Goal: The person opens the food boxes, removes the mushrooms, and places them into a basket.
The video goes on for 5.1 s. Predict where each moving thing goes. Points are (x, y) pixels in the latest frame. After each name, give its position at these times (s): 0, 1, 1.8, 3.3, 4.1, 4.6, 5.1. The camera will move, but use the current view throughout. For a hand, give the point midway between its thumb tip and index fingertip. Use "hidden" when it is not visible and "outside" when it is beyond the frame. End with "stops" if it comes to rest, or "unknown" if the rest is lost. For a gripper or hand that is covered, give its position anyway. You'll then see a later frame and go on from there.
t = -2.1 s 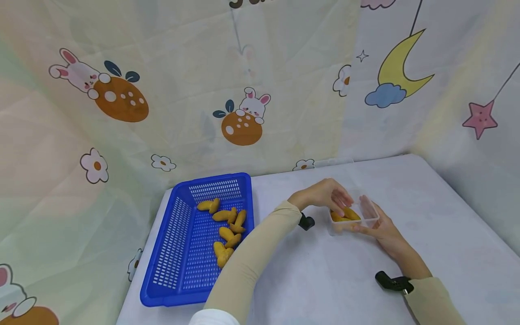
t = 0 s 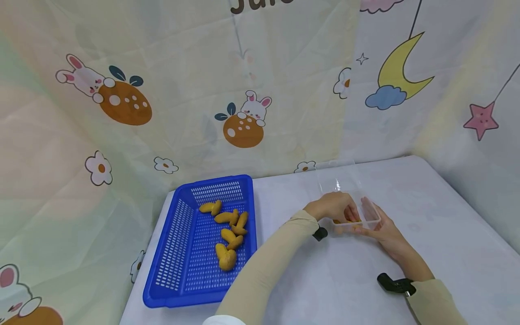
yellow toy mushroom: hidden (357, 210) (348, 193) (237, 196) (213, 218) (215, 225) (216, 224)
left hand: (357, 226) (361, 209) (354, 191) (241, 192) (215, 215) (217, 222) (217, 211)

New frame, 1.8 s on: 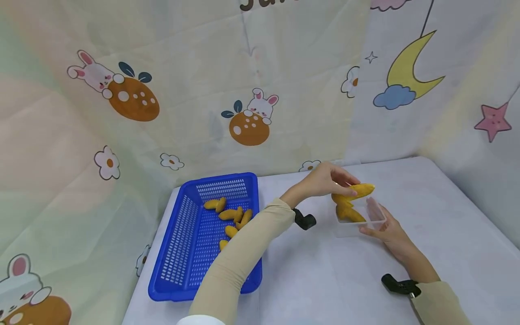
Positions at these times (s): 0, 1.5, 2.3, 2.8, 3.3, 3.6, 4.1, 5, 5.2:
yellow toy mushroom: (354, 192) (243, 194) (218, 215) (220, 221) stops
left hand: (360, 191) (246, 190) (220, 212) (222, 219) (222, 208) (234, 193) (269, 175) (331, 183) (341, 189)

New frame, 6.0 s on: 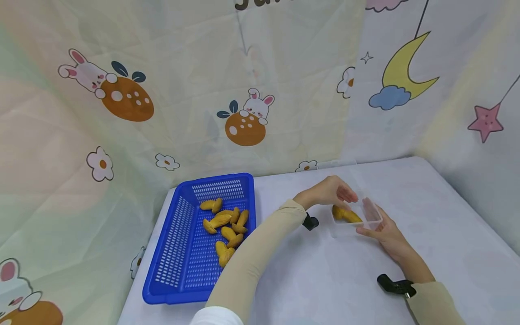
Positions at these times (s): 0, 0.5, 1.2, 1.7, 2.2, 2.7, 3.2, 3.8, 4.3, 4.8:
yellow toy mushroom: (346, 214) (346, 214) (346, 214) (349, 217) (348, 217) (354, 214) (353, 202) (337, 193) (288, 179) (242, 182)
left hand: (357, 207) (361, 211) (358, 218) (355, 221) (357, 222) (362, 215) (363, 203) (346, 193) (296, 177) (250, 181)

